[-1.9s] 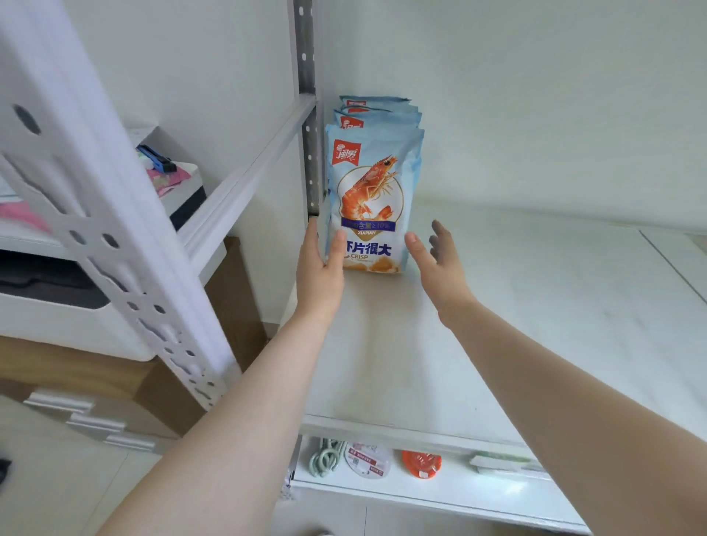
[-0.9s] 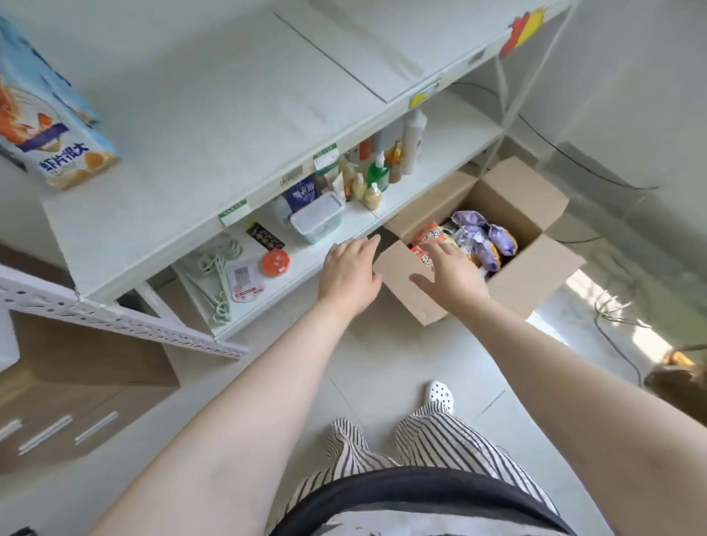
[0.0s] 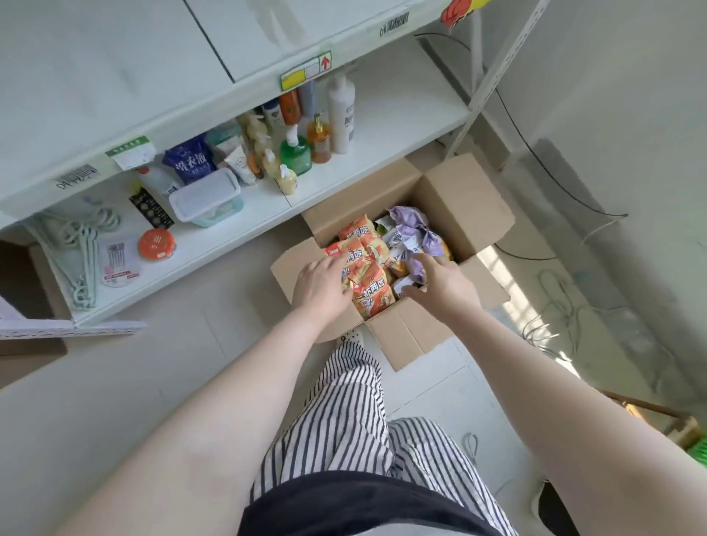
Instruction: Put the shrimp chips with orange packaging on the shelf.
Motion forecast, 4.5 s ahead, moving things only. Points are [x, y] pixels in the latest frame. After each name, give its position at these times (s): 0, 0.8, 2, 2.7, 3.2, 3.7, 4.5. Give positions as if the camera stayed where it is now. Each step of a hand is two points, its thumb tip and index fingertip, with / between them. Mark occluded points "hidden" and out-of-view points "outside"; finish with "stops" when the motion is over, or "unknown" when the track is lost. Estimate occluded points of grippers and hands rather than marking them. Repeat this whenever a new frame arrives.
orange shrimp chip bag: [349, 257] [349, 257] [321, 247] [326, 245] [331, 243] [265, 217] outside
orange shrimp chip bag: [373, 293] [373, 293] [356, 266] [371, 259] [411, 220] [372, 161] outside
left hand: [353, 283]/[345, 245] [372, 288]/[353, 263] [330, 249]/[308, 247] [335, 245]/[314, 242] [341, 236]/[316, 238] [273, 213]/[237, 216] outside
right hand: [403, 285]/[417, 252] [383, 286]/[384, 266] [357, 260]/[369, 259] [371, 260]/[381, 259] [418, 220]/[418, 223] [383, 156]/[381, 164] outside

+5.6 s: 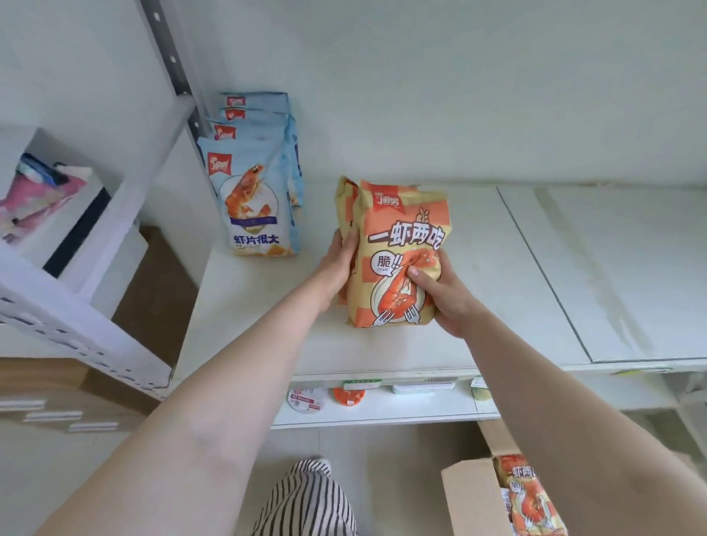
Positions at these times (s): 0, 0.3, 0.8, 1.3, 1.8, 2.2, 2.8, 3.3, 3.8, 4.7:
orange shrimp chip bag: [348, 227] [338, 234] [384, 221] [383, 209] [339, 148] [327, 135] [325, 134] [324, 133] [327, 131] hidden
orange shrimp chip bag: [399, 256] [388, 268] [392, 271] [390, 258] [358, 188] [343, 173] [341, 172] [340, 171] [340, 174] hidden
left hand: [356, 216]/[359, 224] [360, 235]/[335, 214] [390, 300]/[354, 242] [387, 300]/[359, 238] [349, 211]/[312, 177] [345, 193]/[320, 164] [349, 203]/[312, 164] [348, 203]/[313, 164] [354, 227]/[333, 193] outside
right hand: [407, 271]/[411, 248] [397, 277]/[395, 257] [391, 298]/[400, 260] [394, 285]/[393, 254] [358, 208]/[363, 185] [345, 189]/[345, 168] [347, 163]/[351, 153] [348, 153]/[352, 148] [376, 206]/[389, 191] outside

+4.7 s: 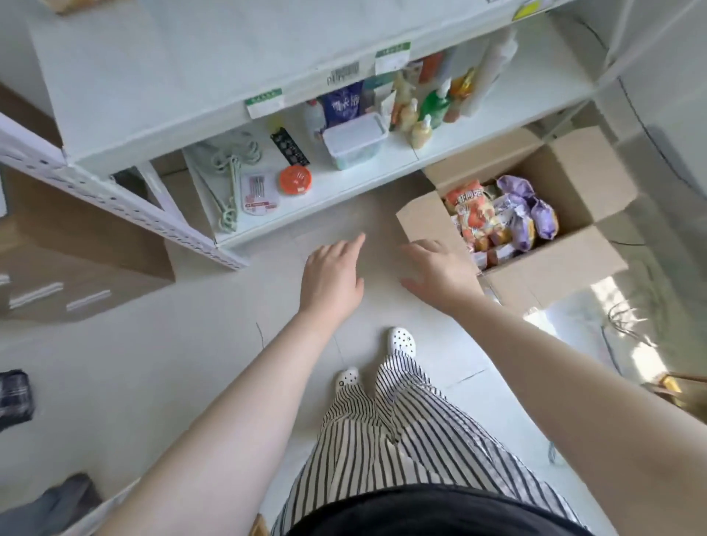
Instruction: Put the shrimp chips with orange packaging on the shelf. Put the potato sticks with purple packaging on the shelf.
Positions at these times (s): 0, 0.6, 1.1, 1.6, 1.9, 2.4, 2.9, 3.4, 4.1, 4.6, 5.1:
orange shrimp chip bag: [472, 209] [472, 209] [472, 209] [472, 209] [472, 209] [468, 211] [484, 207] [496, 215] [491, 222] [491, 223] [518, 190]
purple potato stick bag: [544, 219] [544, 219] [544, 219] [544, 219] [544, 219] [544, 219] [544, 219] [538, 216] [530, 221] [522, 223] [574, 197]
left hand: [359, 274]/[360, 229] [503, 309]/[505, 270] [555, 256]/[550, 218] [542, 205]/[532, 177] [507, 208]/[490, 195] [473, 226]/[456, 225] [496, 196]/[474, 215] [506, 208]/[485, 219] [504, 216]/[483, 225] [507, 216]/[481, 226] [539, 182]/[508, 192]
right hand: [402, 278]/[401, 247] [567, 323]/[566, 290] [630, 254]/[631, 225] [597, 193]/[592, 174] [534, 200]/[531, 184] [483, 220]/[490, 210] [501, 208]/[501, 204] [539, 214]/[557, 213] [538, 213]/[547, 216] [536, 211]/[538, 220] [595, 184]/[594, 186]

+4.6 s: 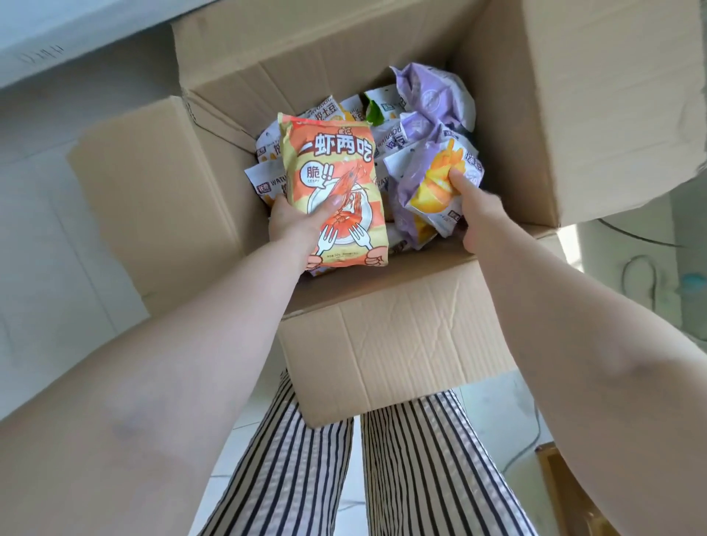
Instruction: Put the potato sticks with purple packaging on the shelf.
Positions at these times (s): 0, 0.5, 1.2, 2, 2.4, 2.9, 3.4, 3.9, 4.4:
orange shrimp chip bag: [336, 192] [233, 154] hidden hidden hidden hidden hidden hidden hidden
purple potato stick bag: [440, 181] [505, 175] hidden hidden hidden hidden hidden hidden hidden
left hand: [345, 191]/[310, 198] [230, 152]/[178, 165] unknown
right hand: [447, 171]/[457, 188] [527, 176]/[540, 169] unknown

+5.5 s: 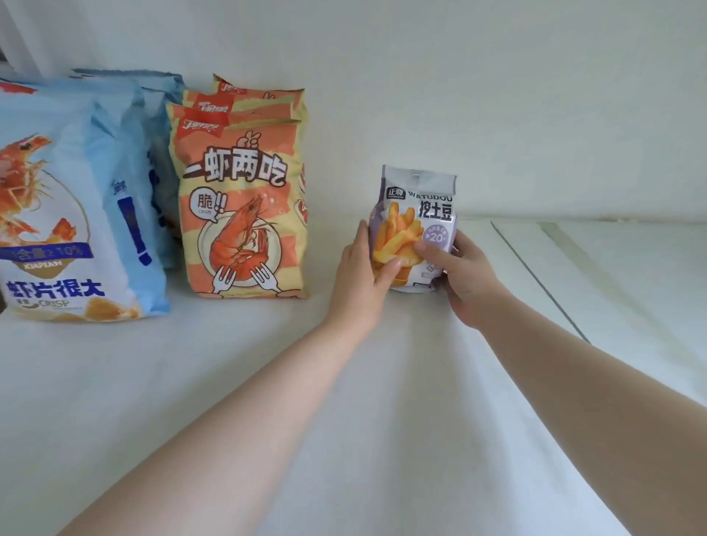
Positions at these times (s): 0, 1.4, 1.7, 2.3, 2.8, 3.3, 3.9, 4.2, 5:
purple potato stick bag: [413, 230] [351, 168] [353, 173] stops
left hand: [408, 255]/[375, 224] [338, 193]/[309, 183] [354, 213]/[322, 197] [590, 512]/[610, 421] unknown
right hand: [414, 246]/[420, 232] [358, 186]/[372, 175] [382, 201]/[396, 193] [706, 522]/[700, 455] unknown

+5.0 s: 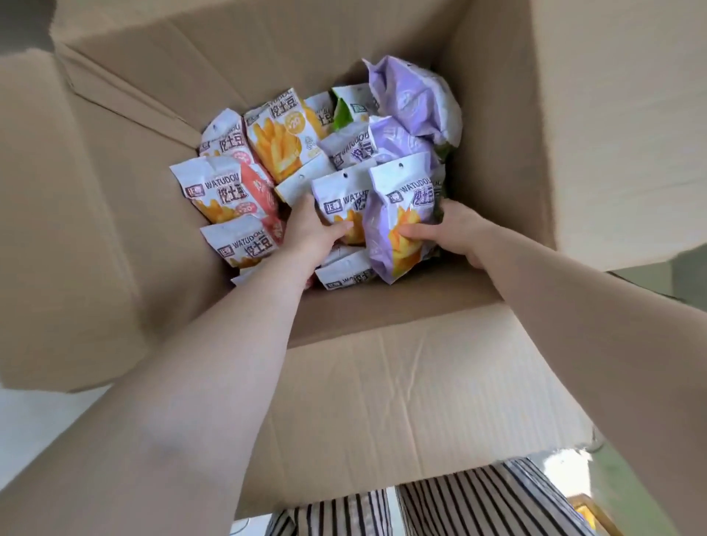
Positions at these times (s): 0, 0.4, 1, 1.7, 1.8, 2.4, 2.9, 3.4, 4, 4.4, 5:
purple potato stick bag: [399, 219] [417, 205] hidden hidden hidden hidden hidden hidden hidden hidden hidden
left hand: [350, 228]/[327, 204] [350, 193]/[330, 196] unknown
right hand: [398, 233]/[412, 213] [409, 219]/[412, 206] unknown

